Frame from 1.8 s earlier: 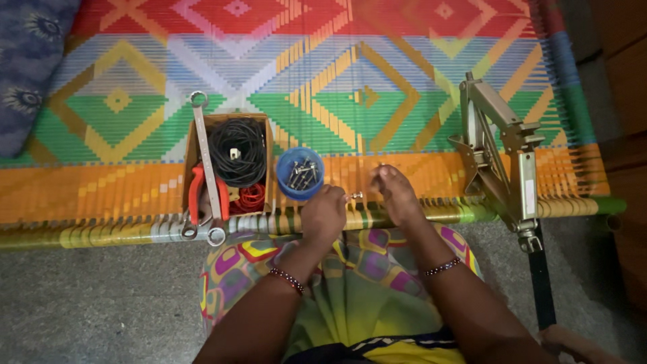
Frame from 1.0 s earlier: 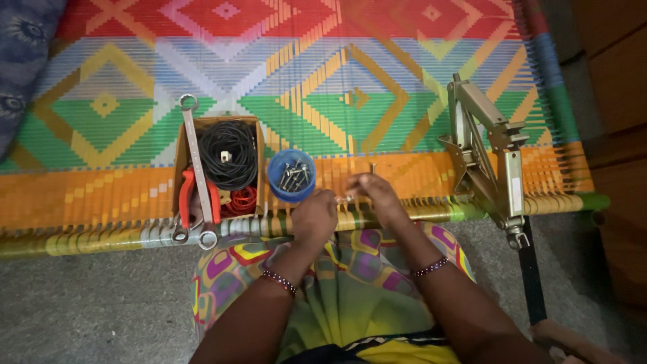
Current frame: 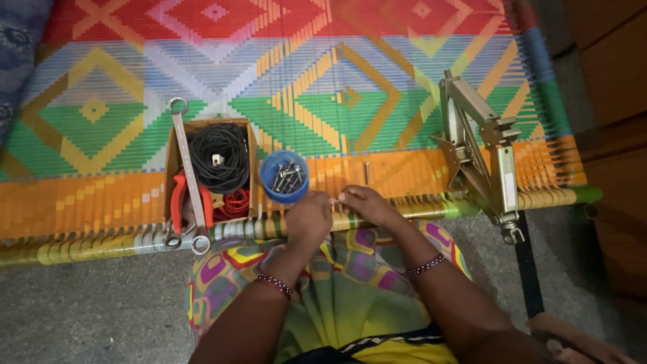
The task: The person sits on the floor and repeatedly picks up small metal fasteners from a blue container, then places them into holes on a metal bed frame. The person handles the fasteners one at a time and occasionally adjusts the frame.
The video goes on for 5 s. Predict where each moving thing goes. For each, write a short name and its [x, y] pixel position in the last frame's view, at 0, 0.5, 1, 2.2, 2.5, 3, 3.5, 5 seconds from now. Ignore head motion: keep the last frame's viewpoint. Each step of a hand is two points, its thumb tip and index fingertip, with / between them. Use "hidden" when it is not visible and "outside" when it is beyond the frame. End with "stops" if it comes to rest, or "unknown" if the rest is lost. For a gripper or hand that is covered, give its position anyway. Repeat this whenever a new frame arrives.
left hand: [330, 201]/[327, 201] [334, 200]/[330, 203] [331, 199]/[327, 191] [334, 199]/[331, 201] [333, 201]/[330, 203] [333, 199]/[339, 206] [336, 200]/[341, 210] [340, 202]/[348, 207]
right hand: [340, 196]/[341, 205] [343, 201]/[343, 198] [342, 195]/[342, 195] [341, 201]/[338, 196] [348, 191]/[344, 182] [352, 189]/[345, 174] stops

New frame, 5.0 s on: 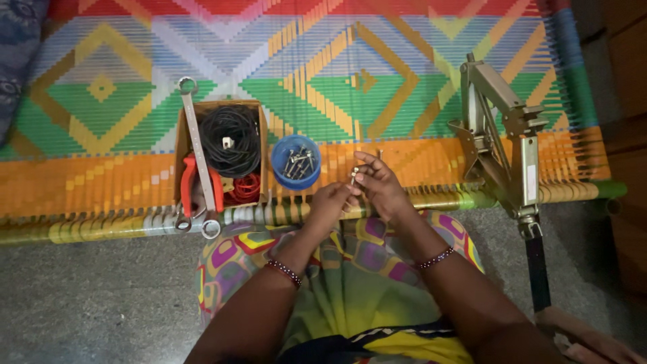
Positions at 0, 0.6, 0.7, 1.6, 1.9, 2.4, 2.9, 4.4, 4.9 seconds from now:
left hand: [349, 187]/[357, 193] [350, 187]/[351, 189] [349, 187]/[358, 195] [354, 190]/[349, 188] [347, 189]/[352, 193] [349, 189]/[355, 195] [343, 184]/[348, 174] [345, 185]/[340, 189] [347, 184]/[347, 176]
right hand: [359, 176]/[357, 156] [358, 178]/[356, 157] [358, 177]/[356, 156] [357, 179]/[354, 158] [356, 179]/[352, 159] [353, 181]/[346, 162] [357, 178]/[355, 177] stops

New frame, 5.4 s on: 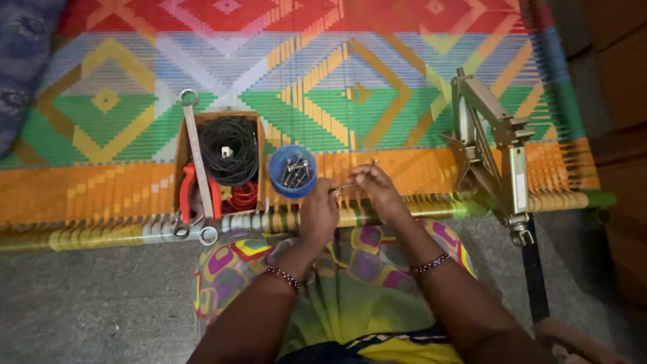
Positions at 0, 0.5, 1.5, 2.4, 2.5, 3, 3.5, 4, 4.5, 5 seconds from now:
small silver nut: [350, 185] [342, 193] [343, 193] [342, 195] [343, 194] [346, 194] [344, 196] [343, 196] [344, 194] [345, 188]
right hand: [359, 178]/[354, 174] [361, 174]/[353, 178] [353, 181]/[345, 178] [364, 172]/[355, 177] [356, 178]/[348, 183] [352, 180]/[343, 189] [357, 179]/[351, 190] [363, 170]/[357, 186] [366, 169]/[360, 173] [346, 186]/[347, 189]

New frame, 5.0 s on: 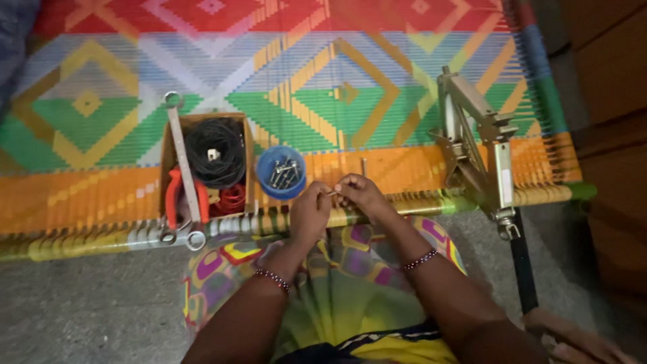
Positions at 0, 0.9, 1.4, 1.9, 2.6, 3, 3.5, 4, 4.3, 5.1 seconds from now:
left hand: [327, 192]/[326, 189] [326, 200]/[328, 194] [325, 200]/[326, 197] [327, 200]/[326, 196] [327, 199]/[327, 199] [328, 199]/[328, 200] [339, 204]/[327, 197] [331, 198]/[328, 199] [339, 203]/[326, 197] [295, 180]/[300, 169]
right hand: [338, 187]/[339, 190] [349, 179]/[344, 174] [348, 177]/[340, 180] [355, 173]/[342, 170] [363, 167]/[342, 177] [338, 187]/[338, 192] [342, 189]/[340, 189] [339, 195]/[337, 193] [338, 196]/[336, 194] [380, 164]/[381, 160]

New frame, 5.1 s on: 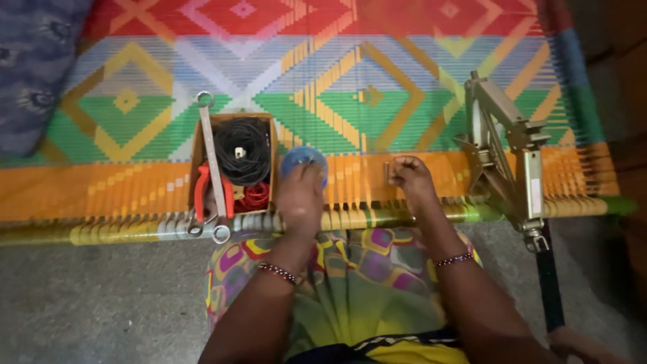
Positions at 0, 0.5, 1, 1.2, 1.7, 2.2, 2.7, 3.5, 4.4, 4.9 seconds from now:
silver metal bolt: [386, 172] [379, 168] [375, 183] [361, 193] [356, 193] [353, 193] [354, 192] [353, 193] [357, 199] [354, 192]
left hand: [314, 178]/[318, 168] [347, 202]/[350, 194] [345, 200]/[353, 179] [353, 202]/[356, 184] [355, 200]/[351, 196] [350, 199]/[348, 197] [349, 201]/[348, 198] [347, 200]/[348, 198] [356, 202]/[356, 196] [349, 199]/[351, 193]
right hand: [398, 167]/[399, 163] [377, 175]/[390, 174] [379, 181]/[379, 179] [366, 196]/[367, 197] [384, 177]/[382, 172] [363, 188]/[358, 176] [362, 196]/[360, 181] [362, 197]/[354, 189] [359, 199]/[360, 192] [362, 197]/[360, 189]

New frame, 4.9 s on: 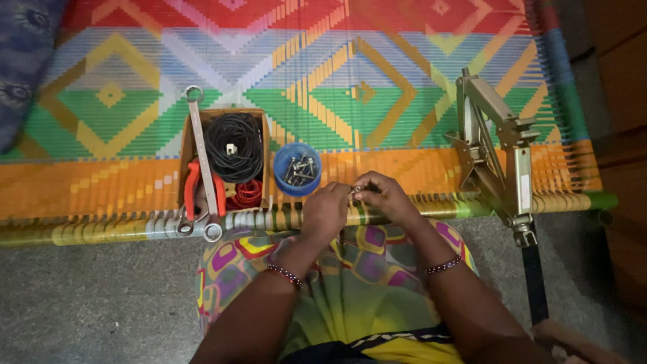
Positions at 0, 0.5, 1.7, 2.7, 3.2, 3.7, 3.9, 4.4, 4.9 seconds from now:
silver metal bolt: [355, 190] [356, 189] [350, 187] [347, 191] [344, 190] [345, 187] [345, 189] [346, 190] [339, 193]
small silver nut: [359, 188] [359, 188] [355, 185] [352, 189] [350, 187] [348, 184] [348, 186] [349, 187] [343, 190]
right hand: [360, 195]/[357, 187] [354, 193]/[359, 187] [355, 191]/[349, 183] [350, 195]/[354, 191] [357, 187]/[351, 177] [362, 191]/[355, 182] [362, 194]/[352, 187] [355, 189]/[345, 182] [351, 190]/[344, 181]

